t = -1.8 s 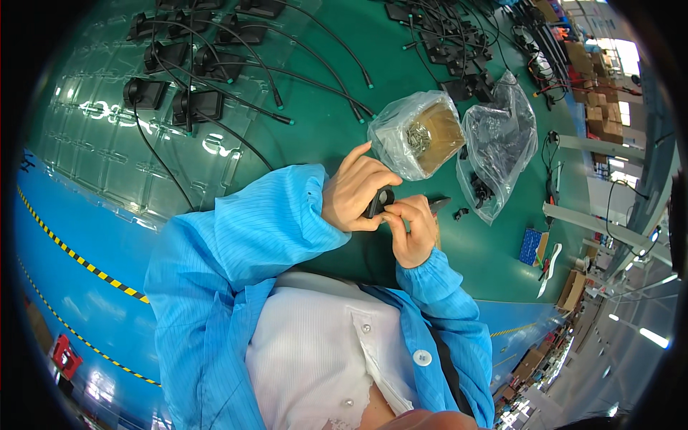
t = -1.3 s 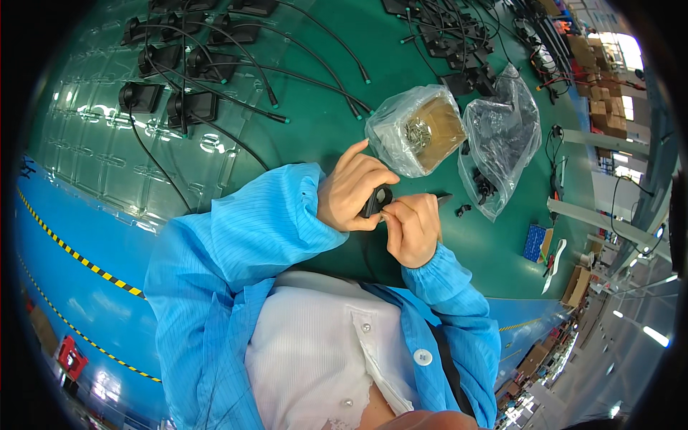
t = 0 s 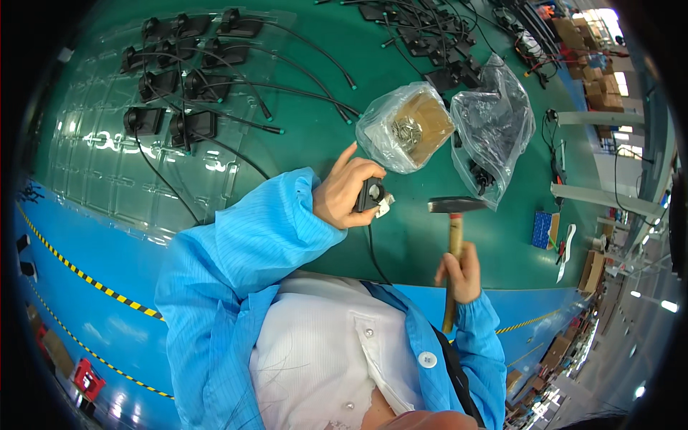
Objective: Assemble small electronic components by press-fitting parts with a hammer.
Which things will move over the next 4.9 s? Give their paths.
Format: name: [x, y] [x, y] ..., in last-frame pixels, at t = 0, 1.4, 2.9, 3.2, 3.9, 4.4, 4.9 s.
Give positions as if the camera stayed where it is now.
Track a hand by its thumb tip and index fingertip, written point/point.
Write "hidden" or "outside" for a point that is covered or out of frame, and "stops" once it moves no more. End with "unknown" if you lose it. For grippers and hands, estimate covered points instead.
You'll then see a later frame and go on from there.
black display unit with cable: [369, 195] [378, 195] [376, 192] [375, 193] [373, 192] [372, 191] [368, 225]
hammer with wooden handle: [455, 234] [440, 248] [454, 251] [444, 247] [429, 236] [421, 234] [475, 235]
left hand: [372, 206]/[379, 173] [373, 206]/[382, 174] [372, 205]/[380, 175] [373, 204]/[380, 175] [372, 202]/[380, 172] [372, 202]/[380, 172] [387, 222]/[394, 212]
right hand: [442, 254]/[441, 250] [435, 260]/[435, 237] [437, 259]/[431, 233] [448, 261]/[448, 233] [441, 258]/[438, 230] [436, 254]/[437, 231] [469, 252]/[467, 231]

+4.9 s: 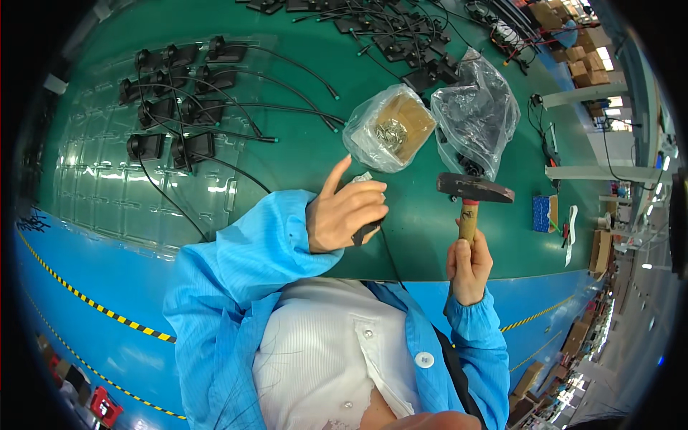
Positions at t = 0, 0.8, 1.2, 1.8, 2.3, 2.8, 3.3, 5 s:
black display unit with cable: [365, 225] [350, 222] [288, 215] [97, 156] [127, 124] stops
hammer with wooden handle: [468, 221] [447, 224] [428, 211] [410, 204] [406, 206] [408, 200] [410, 194] [410, 194]
left hand: [380, 218]/[384, 206] [374, 243]/[377, 250] [311, 232]/[275, 192] [92, 163]/[82, 164] [123, 148]/[113, 136] [87, 141]/[82, 119] [270, 3]/outside [329, 2]/outside
right hand: [465, 239]/[461, 220] [445, 241]/[443, 224] [422, 230]/[423, 220] [408, 224]/[411, 212] [406, 226]/[413, 212] [412, 212]/[422, 191] [354, 176]/[353, 165] unknown

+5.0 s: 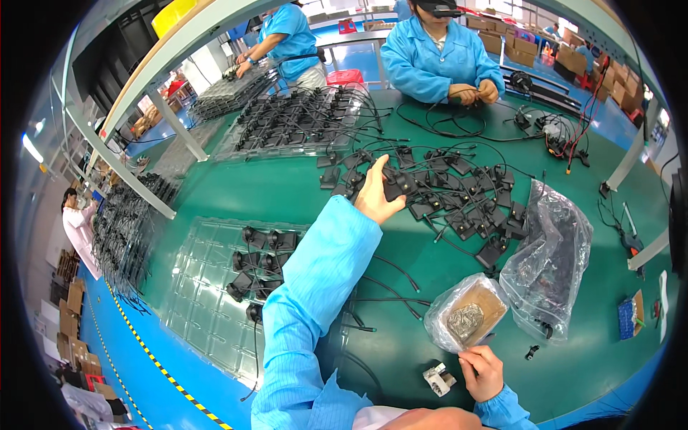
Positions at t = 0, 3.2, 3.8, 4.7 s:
black display unit with cable: [398, 186] [438, 373] stops

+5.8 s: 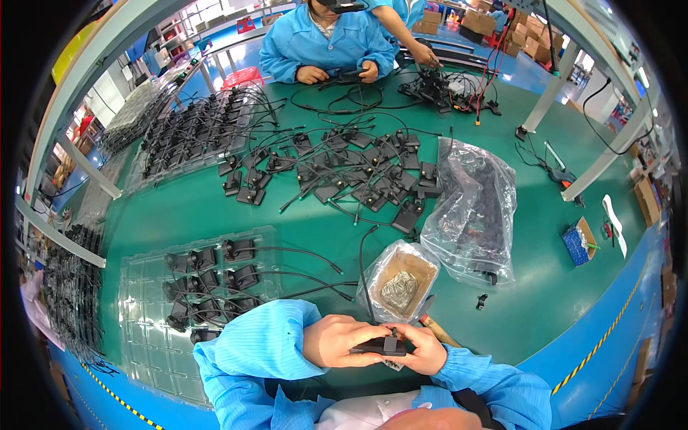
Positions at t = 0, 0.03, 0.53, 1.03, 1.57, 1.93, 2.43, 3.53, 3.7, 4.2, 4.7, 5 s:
black display unit with cable: [382, 346] [382, 346] [381, 345] [381, 345] [380, 345] [380, 345] [396, 342] [397, 340] [396, 340] stops

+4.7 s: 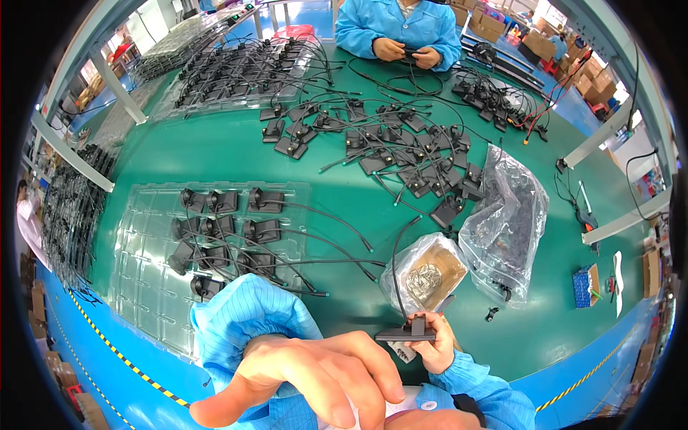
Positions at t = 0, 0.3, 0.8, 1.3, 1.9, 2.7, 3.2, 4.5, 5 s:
black display unit with cable: [409, 332] [408, 333] [407, 333] [408, 337] [412, 359] [411, 368] [423, 329] [201, 335] [276, 351]
left hand: [200, 397]/[345, 428] [201, 381]/[319, 422] [201, 422]/outside [89, 409]/[105, 402] unknown

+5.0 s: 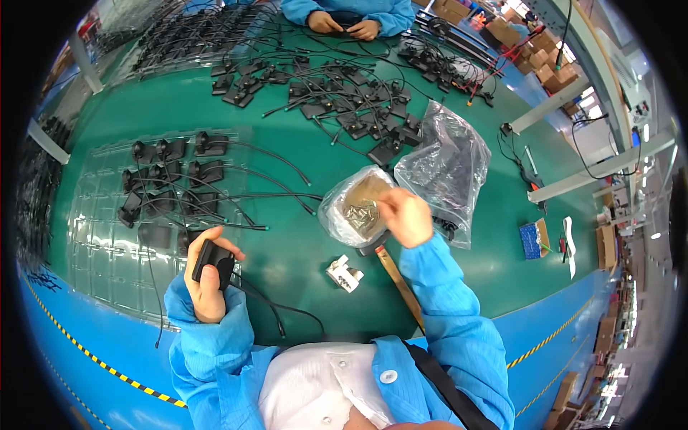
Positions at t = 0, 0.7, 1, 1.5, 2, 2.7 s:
black display unit with cable: [214, 264] [260, 268] [277, 269] [312, 278] [318, 278] [326, 277]
small black clamp piece: hidden hidden [428, 192] [338, 295] [336, 299] [344, 299]
left hand: [213, 269]/[219, 222] [268, 294]/[270, 233] [297, 309]/[283, 232] [316, 325]/[323, 238] [337, 329]/[329, 241] [353, 323]/[333, 241]
right hand: [383, 210]/[386, 204] [414, 199]/[417, 196] [424, 198]/[429, 193] [348, 303]/[344, 292] [346, 302]/[341, 292] [357, 303]/[348, 293]

